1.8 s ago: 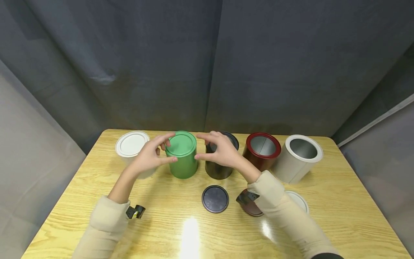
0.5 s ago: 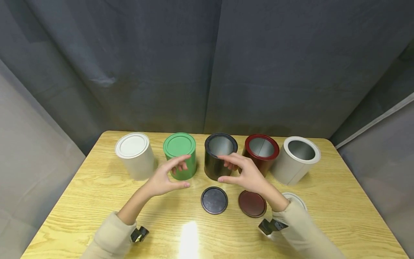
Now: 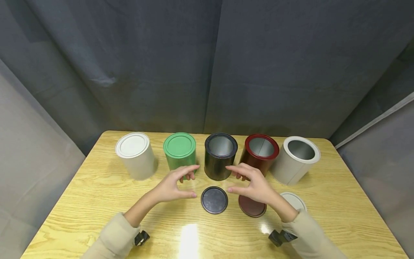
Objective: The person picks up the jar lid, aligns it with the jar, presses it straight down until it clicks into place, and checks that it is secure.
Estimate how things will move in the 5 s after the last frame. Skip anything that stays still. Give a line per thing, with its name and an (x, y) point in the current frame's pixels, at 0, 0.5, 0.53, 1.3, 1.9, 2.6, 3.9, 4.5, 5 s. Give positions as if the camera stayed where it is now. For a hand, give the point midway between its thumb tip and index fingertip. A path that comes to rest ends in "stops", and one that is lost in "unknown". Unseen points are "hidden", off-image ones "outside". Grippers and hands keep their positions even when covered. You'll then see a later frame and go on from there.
black round lid: (214, 200) (214, 200) (214, 200) (214, 200) (214, 200) (213, 200) (215, 197) (217, 193) (217, 189)
left hand: (204, 179) (207, 185) (207, 185) (212, 193) (213, 196) (213, 196) (213, 193) (214, 190) (213, 187)
right hand: (233, 178) (235, 187) (235, 188) (231, 197) (228, 198) (227, 199) (228, 196) (231, 193) (232, 190)

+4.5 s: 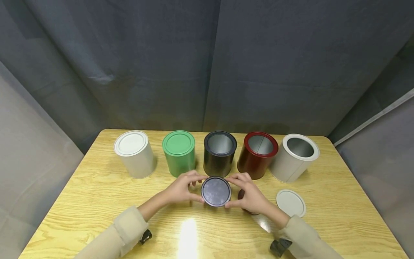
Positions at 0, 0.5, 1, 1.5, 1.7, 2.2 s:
black round lid: (216, 191) (216, 188) (217, 182) (219, 173) (219, 169) (221, 157)
left hand: (213, 188) (213, 185) (213, 178) (213, 170) (214, 166) (216, 155)
right hand: (230, 191) (231, 188) (232, 182) (234, 174) (235, 170) (236, 159)

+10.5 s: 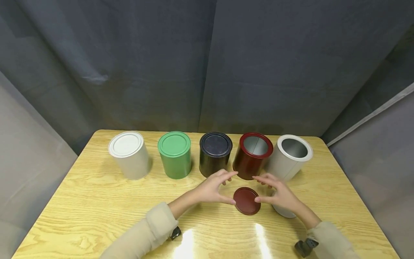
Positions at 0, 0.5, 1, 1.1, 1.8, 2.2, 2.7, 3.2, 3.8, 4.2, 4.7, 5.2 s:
dark red round lid: (246, 201) (246, 201) (246, 201) (246, 201) (247, 201) (247, 201) (248, 201) (250, 200) (252, 198) (252, 196) (254, 191) (256, 184)
left hand: (242, 186) (245, 190) (247, 196) (247, 196) (246, 197) (247, 198) (247, 197) (249, 196) (250, 194) (249, 191) (251, 186) (252, 180)
right hand: (258, 186) (258, 193) (257, 198) (257, 198) (256, 198) (255, 199) (256, 200) (259, 199) (261, 197) (261, 195) (264, 191) (267, 185)

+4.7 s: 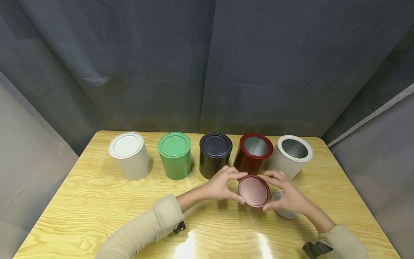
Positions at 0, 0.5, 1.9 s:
dark red round lid: (254, 191) (257, 185) (262, 164)
left hand: (251, 187) (252, 181) (257, 161)
right hand: (264, 192) (267, 185) (273, 165)

